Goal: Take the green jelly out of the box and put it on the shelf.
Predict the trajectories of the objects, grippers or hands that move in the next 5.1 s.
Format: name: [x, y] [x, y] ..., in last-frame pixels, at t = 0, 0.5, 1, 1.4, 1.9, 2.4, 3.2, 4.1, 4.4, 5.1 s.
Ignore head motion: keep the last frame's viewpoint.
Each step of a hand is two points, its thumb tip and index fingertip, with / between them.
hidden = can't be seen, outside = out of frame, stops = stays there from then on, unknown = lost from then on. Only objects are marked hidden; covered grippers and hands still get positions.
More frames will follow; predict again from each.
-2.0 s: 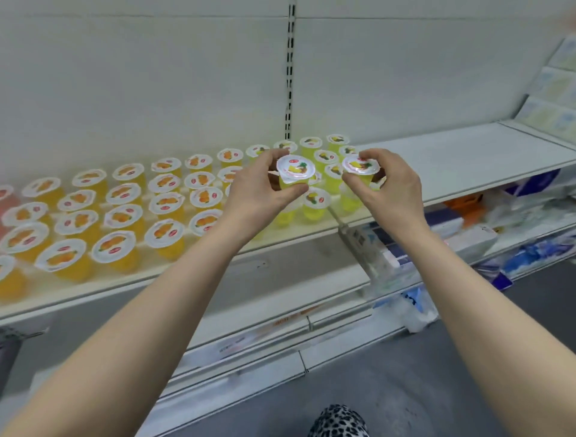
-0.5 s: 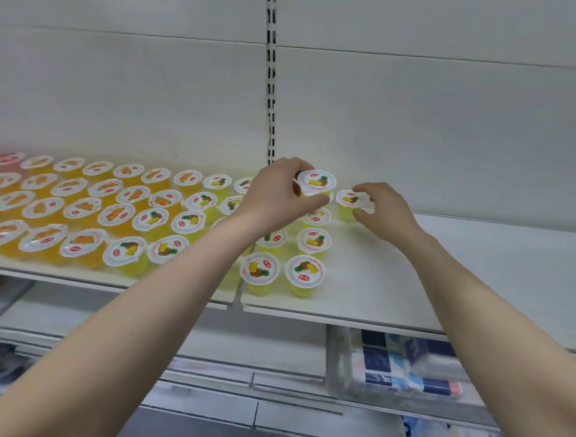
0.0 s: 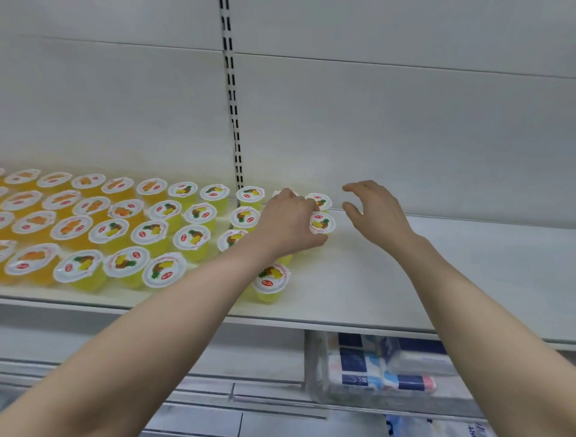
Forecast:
left hand: [324, 234]/[314, 213] [323, 234]/[309, 213] [271, 196]/[263, 172] [136, 218]/[127, 192] outside outside outside outside outside outside
right hand: [348, 204]/[346, 188] [343, 200]/[342, 184] [305, 193]/[304, 174] [200, 201]/[200, 176] outside outside outside outside outside outside

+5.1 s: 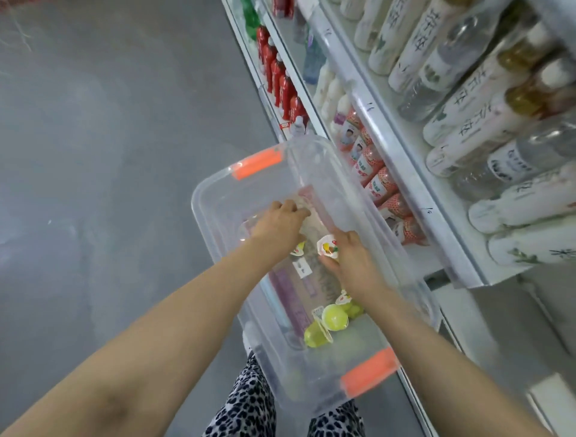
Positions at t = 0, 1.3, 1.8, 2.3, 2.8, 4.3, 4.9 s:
green jelly cup: [329, 246] outside outside hidden hidden hidden hidden
green jelly cup: [298, 247] [470, 362] outside hidden hidden hidden hidden
left hand: [301, 235]/[305, 212] [473, 403]/[485, 334] outside unknown
right hand: [319, 256]/[332, 232] outside unknown

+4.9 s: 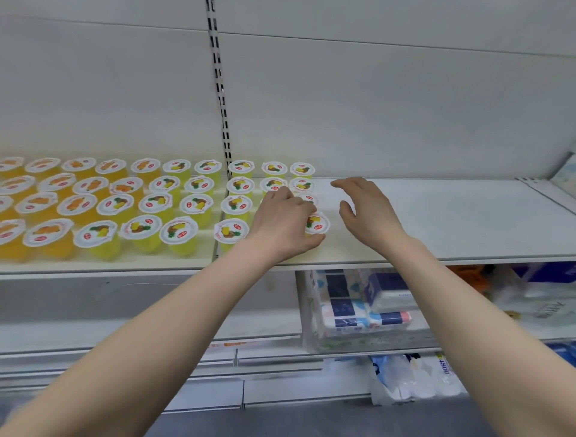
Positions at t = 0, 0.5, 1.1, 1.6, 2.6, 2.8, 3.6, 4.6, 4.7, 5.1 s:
left hand: [325, 232]/[311, 216] [327, 238]/[312, 213] [256, 196]/[245, 177] [8, 232]/[3, 204] unknown
right hand: [347, 202]/[335, 183] [340, 192]/[329, 171] [299, 194]/[295, 174] [81, 219]/[89, 192] outside outside outside outside outside outside

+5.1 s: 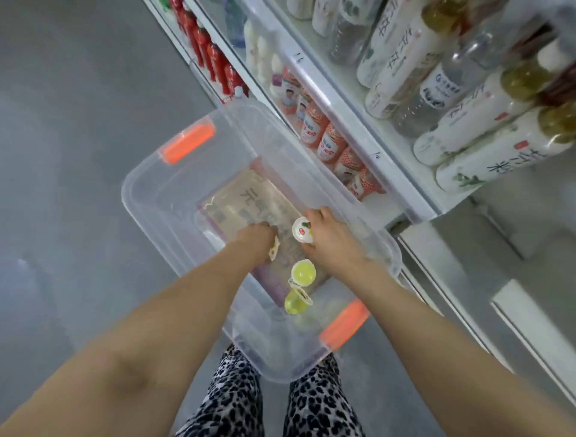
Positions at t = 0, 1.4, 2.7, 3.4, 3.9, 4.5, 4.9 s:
green jelly cup: [303, 231] outside hidden hidden outside outside outside
green jelly cup: [273, 247] outside hidden hidden hidden hidden hidden
left hand: [266, 258]/[272, 235] outside unknown
right hand: [305, 240]/[306, 215] outside unknown

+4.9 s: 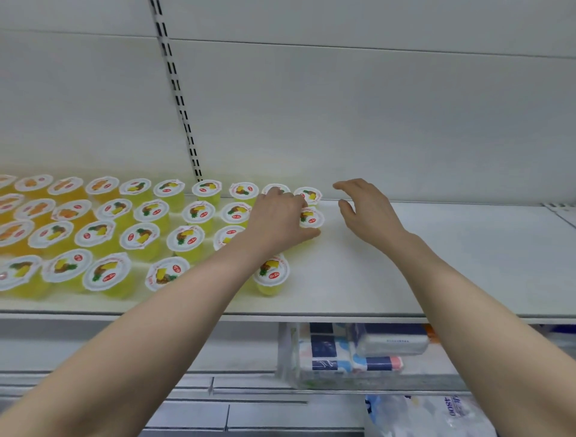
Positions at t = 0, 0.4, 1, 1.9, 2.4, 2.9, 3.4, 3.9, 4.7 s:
left hand: [319, 228]/[301, 209] [306, 211]/[292, 188] [61, 248]/[57, 217] outside outside outside outside outside outside
right hand: [345, 202]/[337, 186] [327, 198]/[321, 181] [118, 227]/[125, 195] outside outside outside outside outside outside

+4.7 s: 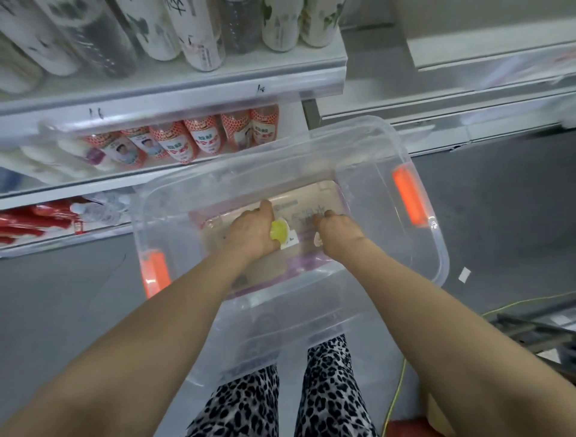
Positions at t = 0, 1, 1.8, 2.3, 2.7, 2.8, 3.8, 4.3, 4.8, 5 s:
green jelly cup: [320, 238] outside outside outside outside outside outside outside stops
green jelly cup: [279, 232] [557, 120] outside outside outside outside outside outside outside outside
left hand: [278, 241]/[268, 216] [563, 161]/outside outside outside outside outside outside outside outside outside
right hand: [324, 235]/[319, 218] outside outside outside outside outside outside outside outside outside

